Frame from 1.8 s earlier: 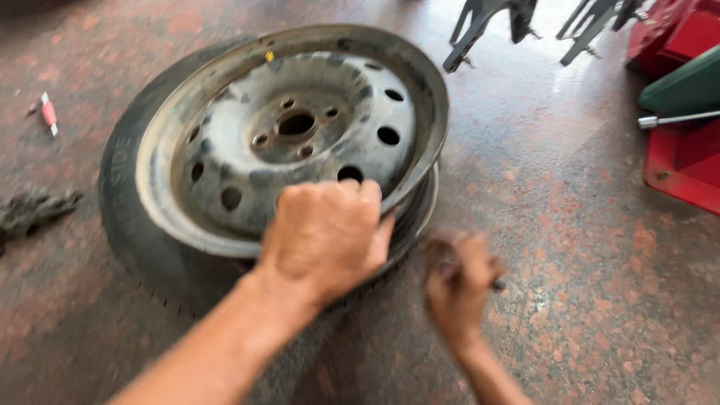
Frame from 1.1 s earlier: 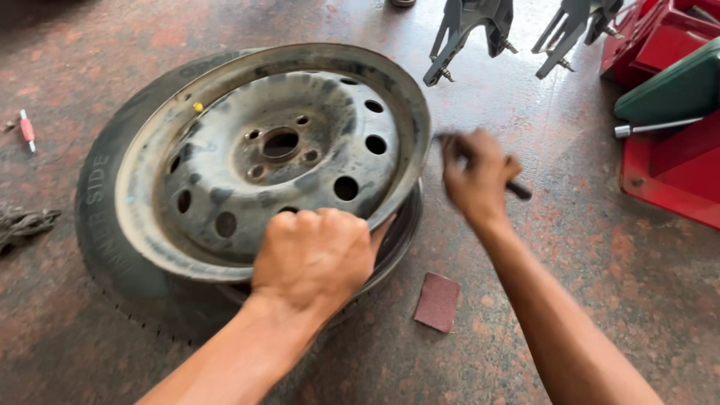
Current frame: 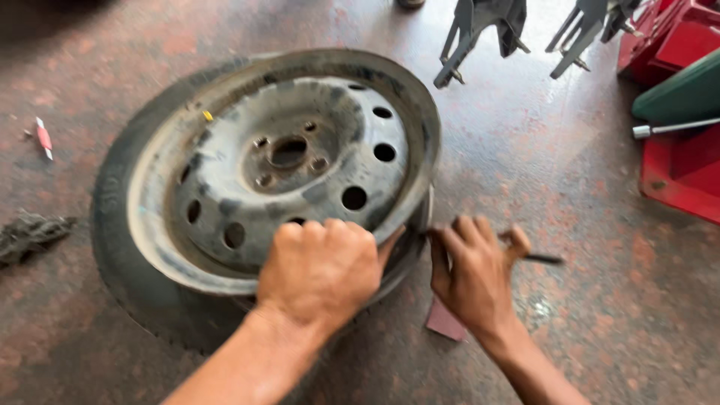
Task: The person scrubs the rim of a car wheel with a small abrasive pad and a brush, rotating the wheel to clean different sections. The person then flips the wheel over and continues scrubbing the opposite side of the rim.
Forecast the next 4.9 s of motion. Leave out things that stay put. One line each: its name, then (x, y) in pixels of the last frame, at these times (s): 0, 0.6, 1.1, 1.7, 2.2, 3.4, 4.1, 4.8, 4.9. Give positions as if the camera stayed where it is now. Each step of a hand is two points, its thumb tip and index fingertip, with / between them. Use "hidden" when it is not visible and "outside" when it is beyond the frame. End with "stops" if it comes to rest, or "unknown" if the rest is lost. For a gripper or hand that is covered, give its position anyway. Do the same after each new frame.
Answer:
steel wheel rim: (286, 169) (284, 180) (298, 173) (355, 183) (334, 152) (318, 163) (312, 166) (296, 165) (300, 168)
dark metal scraping tool: (495, 247) (436, 338) (437, 277) hidden hidden (484, 241) (488, 170) (482, 229) (484, 195)
left hand: (389, 236)/(350, 257) (405, 238)/(366, 236) (190, 108)/(155, 104) (157, 43)/(188, 63) (97, 118)/(162, 133) (405, 230)/(377, 232) (427, 214)/(399, 214) (424, 213)/(395, 210) (424, 219)/(395, 216)
right hand: (436, 232)/(431, 227) (385, 353)/(379, 324) (432, 207)/(416, 231) (440, 165)/(417, 181) (644, 53)/(562, 59) (480, 205)/(462, 211) (435, 164)/(438, 163) (429, 214)/(431, 222) (433, 193)/(436, 202)

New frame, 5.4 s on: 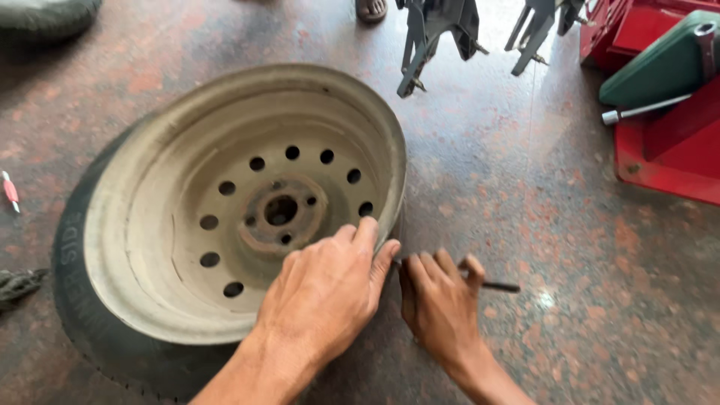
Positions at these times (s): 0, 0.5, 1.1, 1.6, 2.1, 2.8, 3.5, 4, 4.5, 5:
steel wheel rim: (254, 206) (252, 193) (249, 198) (250, 199) (259, 199) (253, 201) (249, 192) (250, 191) (252, 209) (249, 203)
dark metal scraping tool: (459, 277) (460, 230) (465, 200) (469, 220) (466, 197) (462, 199) (439, 322) (401, 158) (468, 221) (464, 236)
left hand: (391, 242)/(364, 239) (392, 239)/(362, 242) (385, 246)/(358, 245) (388, 236)/(360, 239) (394, 242)/(365, 244) (396, 241)/(371, 242) (396, 235)/(368, 240) (267, 302)/(214, 297) (362, 258)/(326, 272) (370, 258)/(348, 261)
right hand: (405, 263)/(407, 266) (416, 234)/(420, 240) (414, 205)/(419, 210) (417, 217)/(416, 211) (416, 197)/(419, 200) (415, 205)/(418, 206) (389, 304)/(388, 297) (386, 127)/(376, 127) (417, 212)/(415, 207) (407, 232)/(409, 232)

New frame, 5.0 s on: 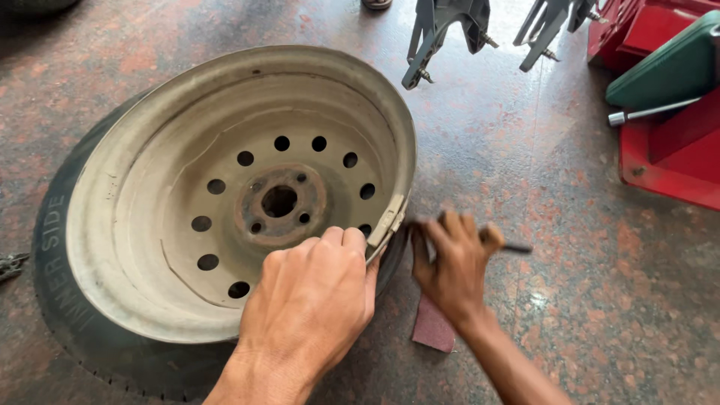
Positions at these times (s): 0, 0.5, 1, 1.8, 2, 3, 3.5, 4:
steel wheel rim: (250, 196) (249, 200) (251, 203) (247, 198) (247, 193) (251, 221) (253, 201) (247, 193)
dark metal scraping tool: (470, 236) (458, 259) (462, 190) (468, 237) (473, 212) (444, 316) (466, 149) (471, 199)
left hand: (377, 258)/(352, 260) (378, 260)/(357, 260) (375, 271)/(349, 275) (376, 262)/(353, 261) (379, 259)/(354, 257) (395, 271)/(359, 286) (332, 302)/(257, 313) (377, 256)/(311, 287)
right hand: (411, 231)/(413, 230) (412, 241)/(407, 234) (416, 194)/(416, 194) (412, 219)/(412, 220) (414, 207)/(415, 208) (393, 301)/(392, 298) (438, 86)/(442, 92) (416, 194)/(418, 187)

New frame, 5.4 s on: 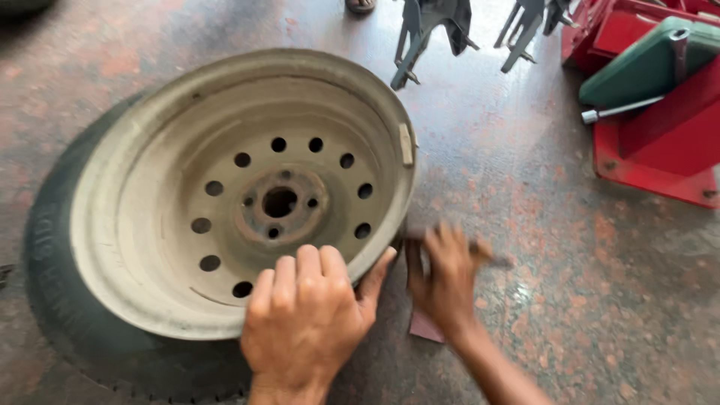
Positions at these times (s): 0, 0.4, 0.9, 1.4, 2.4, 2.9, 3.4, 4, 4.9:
steel wheel rim: (252, 196) (256, 203) (243, 190) (253, 180) (250, 192) (248, 193) (252, 181) (253, 187) (236, 184)
dark metal scraping tool: (459, 250) (449, 297) (459, 123) (480, 175) (472, 204) (455, 237) (478, 227) (444, 154) (459, 229)
left hand: (387, 252)/(324, 283) (386, 275)/(334, 294) (331, 286)/(265, 304) (390, 237)/(328, 267) (387, 252)/(326, 286) (384, 252)/(323, 287) (390, 248)/(331, 277) (294, 310)/(221, 311) (371, 250)/(303, 293)
right hand: (407, 241)/(408, 240) (396, 294)/(395, 289) (416, 61)/(422, 60) (422, 176)/(425, 174) (422, 208)/(422, 205) (412, 232)/(415, 233) (423, 237)/(427, 225) (412, 97)/(419, 95) (404, 225)/(403, 222)

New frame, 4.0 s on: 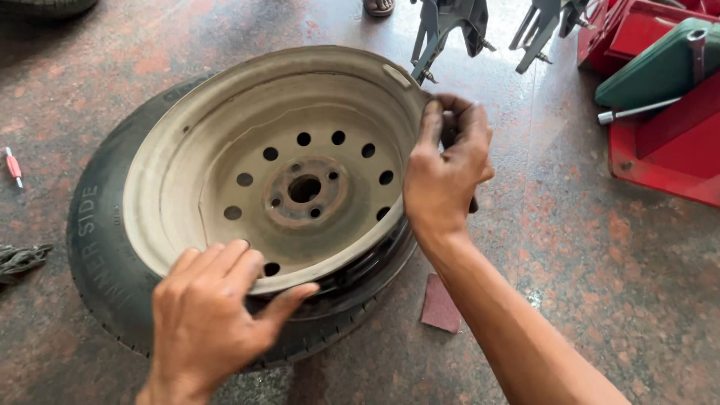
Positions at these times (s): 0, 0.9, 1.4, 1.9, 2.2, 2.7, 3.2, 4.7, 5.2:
steel wheel rim: (287, 177) (273, 173) (274, 180) (280, 184) (281, 181) (282, 178) (284, 178) (268, 166) (264, 174)
dark metal scraping tool: (456, 155) (468, 228) (458, 219) (475, 213) (475, 236) (457, 274) (487, 196) (464, 213) (448, 248)
left hand: (319, 286)/(253, 285) (389, 236)/(327, 272) (387, 240)/(328, 277) (391, 242)/(333, 278) (394, 243)/(335, 277) (395, 241)/(333, 274) (309, 279)/(257, 278) (383, 224)/(327, 261) (375, 225)/(320, 265)
right hand: (429, 104)/(435, 102) (416, 224)/(415, 220) (420, 212)/(417, 207) (425, 218)/(422, 211) (423, 232)/(421, 233) (409, 258)/(405, 251) (465, 173)/(463, 170) (412, 206)/(413, 204) (400, 244)/(399, 237)

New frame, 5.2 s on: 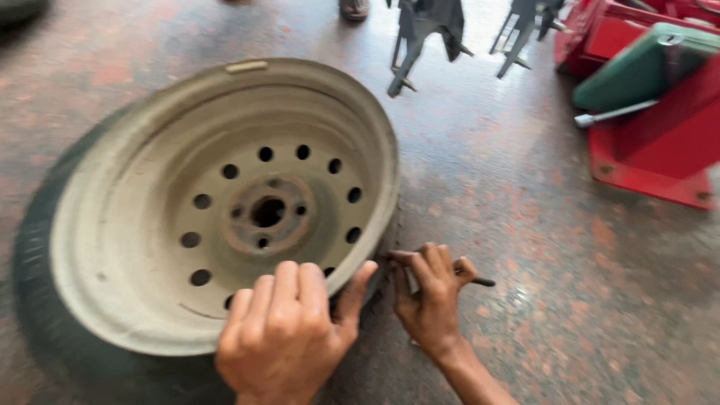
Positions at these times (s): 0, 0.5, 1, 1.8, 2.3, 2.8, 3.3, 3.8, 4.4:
steel wheel rim: (235, 207) (240, 203) (243, 208) (234, 204) (244, 198) (237, 191) (239, 206) (236, 204) (241, 189)
dark metal scraping tool: (443, 269) (447, 205) (466, 227) (441, 151) (460, 244) (456, 228) (448, 204) (455, 237) (440, 280)
left hand: (365, 260)/(303, 308) (369, 270)/(311, 319) (379, 265)/(317, 313) (333, 289)/(258, 318) (374, 256)/(305, 300) (373, 252)/(306, 296) (370, 258)/(309, 306) (373, 255)/(308, 309) (377, 248)/(313, 296)
right hand: (392, 264)/(390, 258) (405, 203)/(404, 201) (408, 224)/(409, 222) (407, 95)/(415, 94) (404, 235)/(401, 229) (404, 240)/(403, 234) (405, 207)/(406, 204) (404, 227)/(400, 223) (395, 262)/(395, 256)

